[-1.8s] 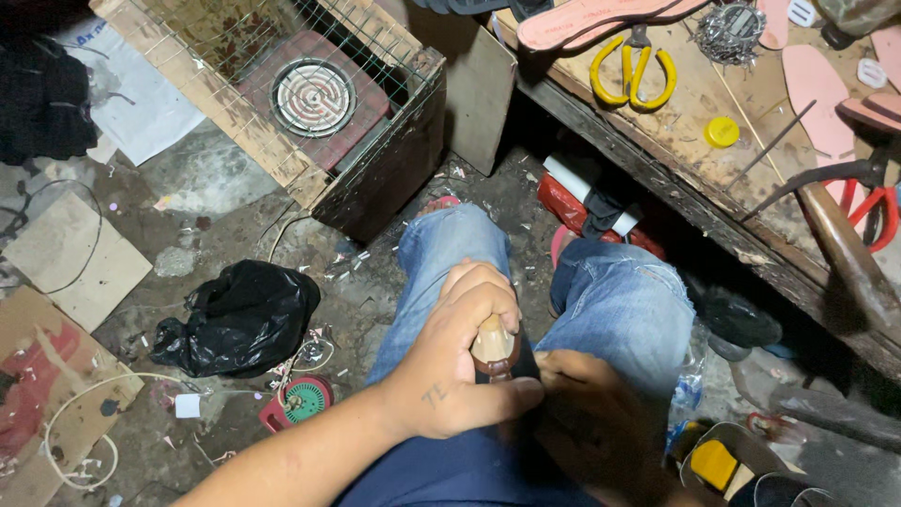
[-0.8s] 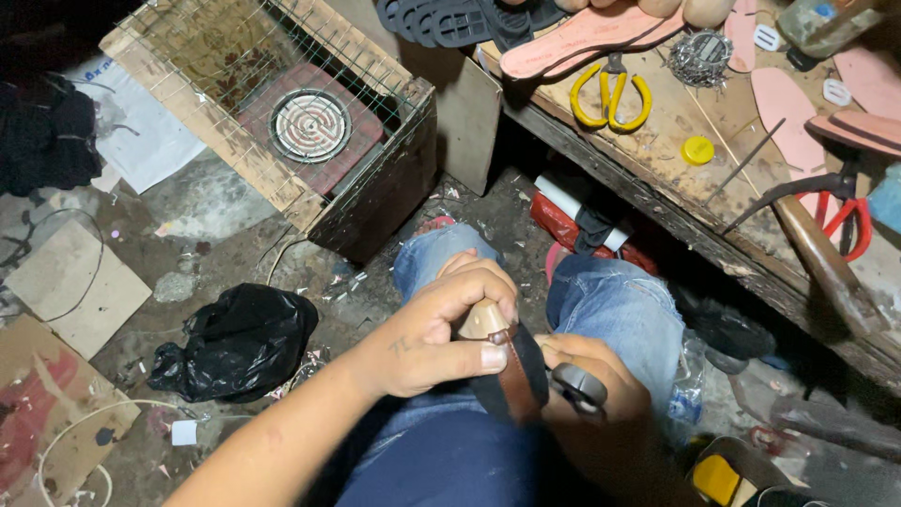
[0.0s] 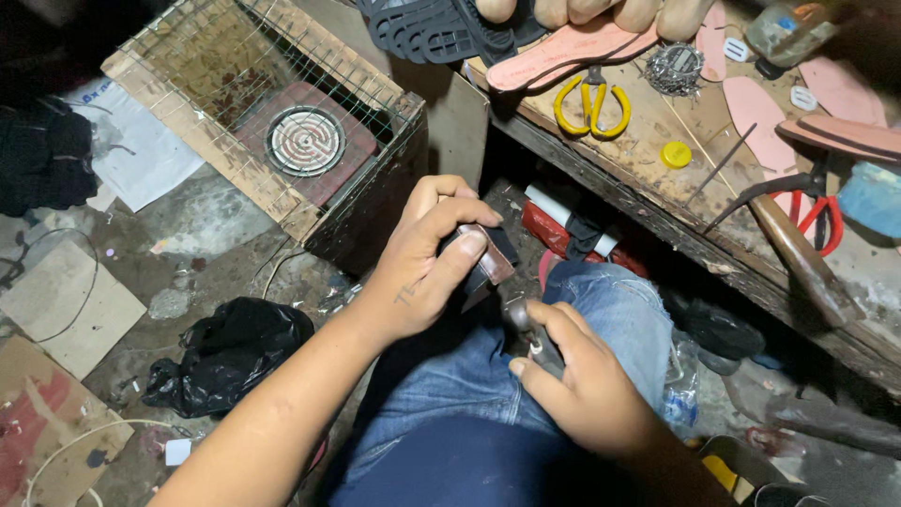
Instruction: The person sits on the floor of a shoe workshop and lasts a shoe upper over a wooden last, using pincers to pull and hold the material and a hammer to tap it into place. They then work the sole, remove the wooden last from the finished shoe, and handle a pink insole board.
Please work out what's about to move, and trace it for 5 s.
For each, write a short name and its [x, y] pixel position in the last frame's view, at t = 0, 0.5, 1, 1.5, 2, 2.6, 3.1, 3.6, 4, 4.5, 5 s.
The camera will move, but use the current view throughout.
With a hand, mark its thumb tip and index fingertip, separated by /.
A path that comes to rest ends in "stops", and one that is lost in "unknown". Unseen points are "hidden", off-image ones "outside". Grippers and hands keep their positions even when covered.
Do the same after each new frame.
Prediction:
black shoe on a wooden last: [487, 265] [493, 279] [500, 268] [501, 283] [507, 304] [501, 297] [490, 294] [475, 299] [464, 299] [449, 296] [435, 301]
metal lasting pincers: [538, 341] [536, 340] [535, 333] [534, 338] [552, 349] [526, 335] [514, 334] [504, 342] [483, 338] [453, 337] [435, 345]
left hand: [479, 245]/[494, 223] [488, 260]/[496, 238] [506, 282]/[509, 239] [498, 303]/[514, 249] [510, 326]/[528, 274] [504, 317]/[518, 274] [492, 313]/[499, 276] [474, 321]/[486, 282] [453, 321]/[463, 280] [430, 319]/[433, 275] [408, 323]/[405, 283]
right hand: [519, 368]/[522, 314] [537, 361]/[533, 321] [530, 354]/[539, 336] [528, 360]/[525, 312] [557, 377]/[560, 339] [520, 356]/[535, 322] [509, 346]/[519, 310] [483, 375]/[497, 361] [468, 358]/[487, 338] [454, 349]/[478, 329] [427, 374]/[446, 352]

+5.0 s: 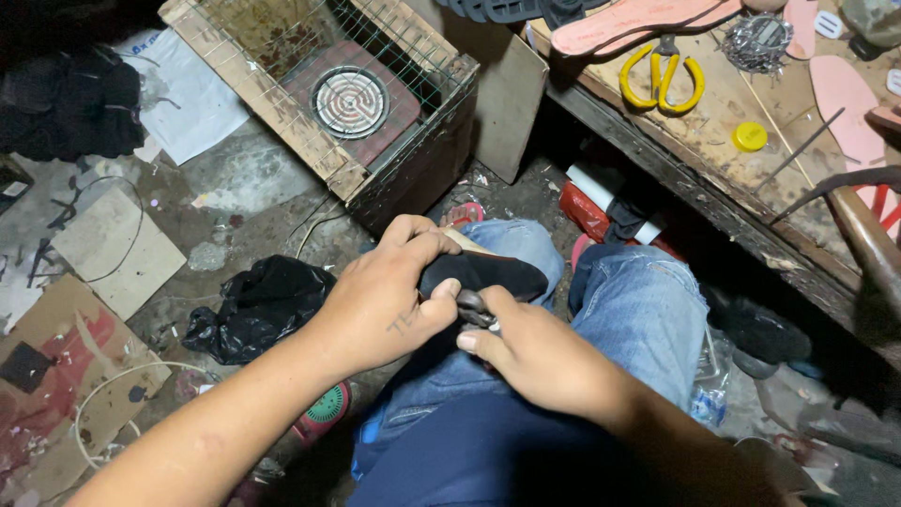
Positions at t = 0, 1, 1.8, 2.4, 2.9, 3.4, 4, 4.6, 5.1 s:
black shoe on a wooden last: [479, 273] [475, 281] [566, 287] [580, 279] [576, 277] [594, 276] [583, 286] [524, 303] [568, 334]
metal lasting pincers: [481, 317] [458, 321] [601, 414] [601, 414] [601, 414] [601, 414] [601, 414] [601, 414] [685, 390]
wooden-handled cobbler's hammer: [864, 234] [864, 234] [860, 233] [732, 275] [650, 314] [582, 291] [797, 217] [877, 254] [877, 254]
left hand: [451, 293]/[449, 253] [431, 303]/[427, 266] [515, 278]/[512, 261] [521, 313]/[518, 242] [526, 308]/[522, 241] [528, 305]/[527, 237] [523, 317]/[528, 251] [527, 250]/[548, 200] [609, 321]/[631, 255]
right hand: [462, 346]/[482, 326] [448, 347]/[469, 327] [813, 273]/[879, 256] [703, 300]/[717, 305] [604, 340]/[614, 330] [575, 324]/[599, 301] [777, 255]/[829, 229] [617, 371]/[628, 345] [651, 395]/[649, 360]

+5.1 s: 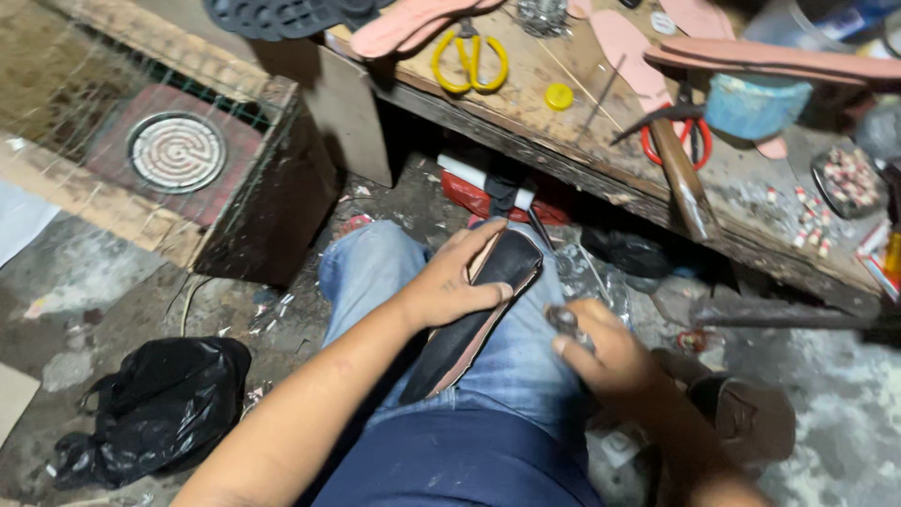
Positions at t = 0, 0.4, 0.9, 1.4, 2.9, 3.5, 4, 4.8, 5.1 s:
black shoe on a wooden last: [472, 317] [499, 304] [511, 278] [516, 272] [502, 326] [477, 340] [467, 334] [454, 337] [454, 324]
metal lasting pincers: [574, 332] [560, 297] [554, 293] [552, 289] [527, 341] [503, 361] [493, 362] [496, 350] [473, 357]
left hand: [502, 292]/[503, 225] [525, 309]/[537, 250] [531, 296]/[538, 249] [537, 290]/[545, 252] [509, 339]/[522, 306] [481, 356]/[486, 318] [471, 352]/[477, 306] [462, 354]/[473, 312] [454, 339]/[462, 300]
right hand: [558, 345]/[548, 314] [560, 314]/[563, 284] [550, 313]/[556, 302] [563, 306]/[566, 303] [533, 350]/[540, 345] [512, 367]/[517, 349] [499, 370]/[506, 355] [496, 388]/[503, 361] [488, 367]/[496, 362]

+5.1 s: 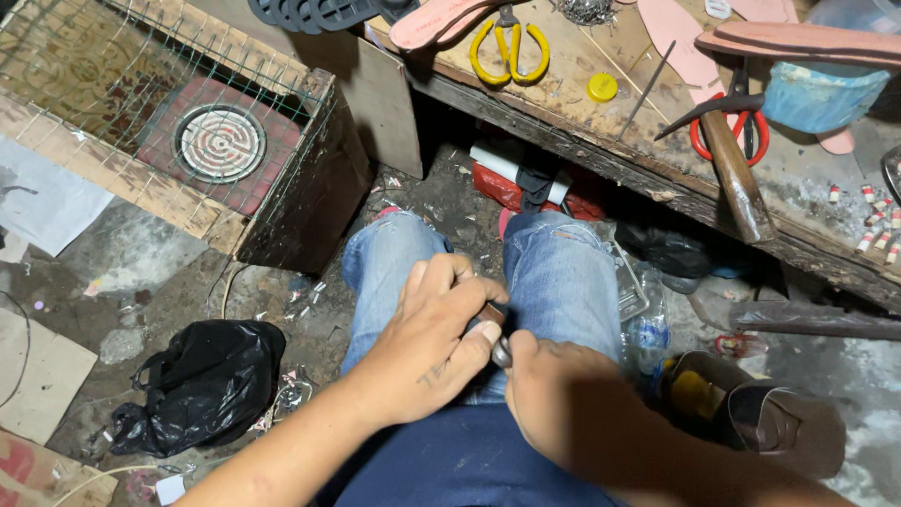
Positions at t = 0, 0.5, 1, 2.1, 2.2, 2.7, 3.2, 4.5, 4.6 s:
black shoe on a wooden last: [486, 321] [475, 327] [467, 315] [460, 270] stops
metal lasting pincers: [504, 355] [500, 369] [563, 383] stops
wooden-handled cobbler's hammer: [729, 161] [729, 161] [729, 161] [642, 274] [619, 283] [605, 292] [674, 283] [641, 318] [600, 310]
left hand: [486, 336]/[495, 297] [485, 337]/[495, 305] [477, 324]/[475, 263] [526, 299]/[542, 241] [525, 298]/[542, 244] [529, 295]/[528, 235] [526, 296]/[518, 230] [521, 315]/[522, 247] [520, 313]/[522, 246]
right hand: [518, 365]/[527, 360] [484, 405]/[506, 411] [559, 411]/[547, 369] [617, 310]/[613, 316] [599, 311]/[608, 307] [595, 330]/[622, 318] [638, 327]/[653, 311] [627, 348]/[629, 345] [600, 350]/[618, 342]

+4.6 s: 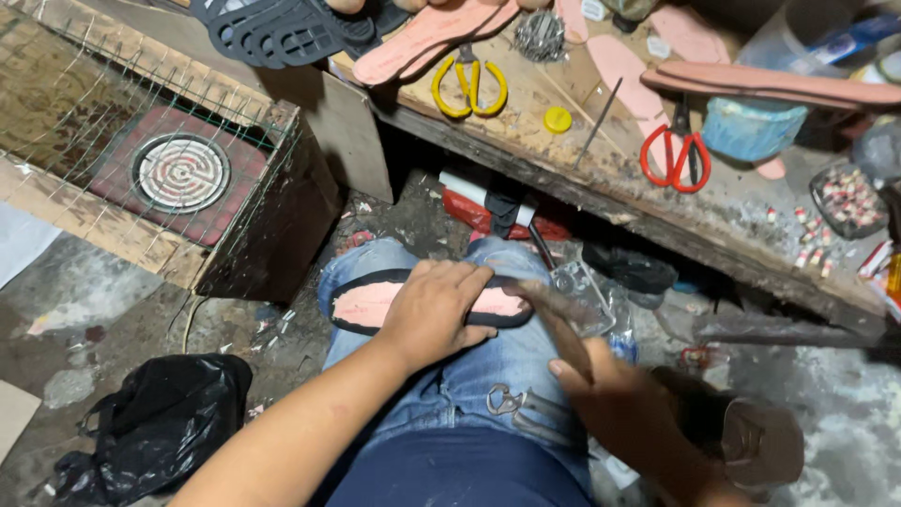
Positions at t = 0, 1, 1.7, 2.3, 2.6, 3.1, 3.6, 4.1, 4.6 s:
black shoe on a wooden last: [431, 301] [426, 297] [448, 295] [421, 304] [429, 311] [416, 313] [391, 345] [393, 335] [371, 328]
wooden-handled cobbler's hammer: [566, 332] [592, 325] [586, 400] [514, 367] [523, 388] [565, 320] [515, 285] [452, 295] [436, 443]
left hand: [491, 338]/[490, 271] [511, 324]/[499, 259] [481, 331]/[454, 250] [460, 338]/[414, 259] [461, 346]/[422, 264] [446, 351]/[401, 269] [345, 248]/[391, 238] [347, 225]/[388, 242] [308, 234]/[334, 240]
right hand: [570, 371]/[587, 362] [587, 366]/[597, 337] [565, 390]/[553, 327] [560, 375]/[556, 309] [571, 392]/[573, 322] [585, 356]/[596, 285] [557, 321]/[549, 250] [487, 322]/[483, 258] [552, 371]/[569, 333]

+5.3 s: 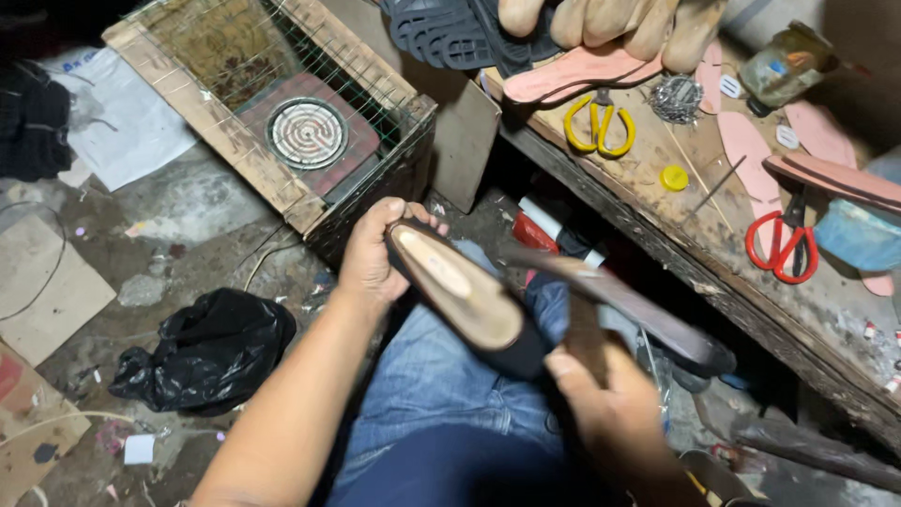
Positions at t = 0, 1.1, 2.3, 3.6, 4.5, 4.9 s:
black shoe on a wooden last: [462, 296] [524, 320] [522, 299] stops
wooden-handled cobbler's hammer: [588, 327] [599, 323] [611, 366] [650, 365] [653, 362] [663, 370]
left hand: [400, 209]/[413, 225] [505, 343]/[499, 300] [515, 289]/[488, 270] [508, 306]/[483, 278] [510, 321]/[493, 281] [515, 294]/[477, 274]
right hand: [561, 366]/[566, 356] [600, 353]/[612, 310] [594, 390]/[604, 361] [638, 399]/[662, 368] [644, 391]/[667, 363] [651, 398]/[670, 375]

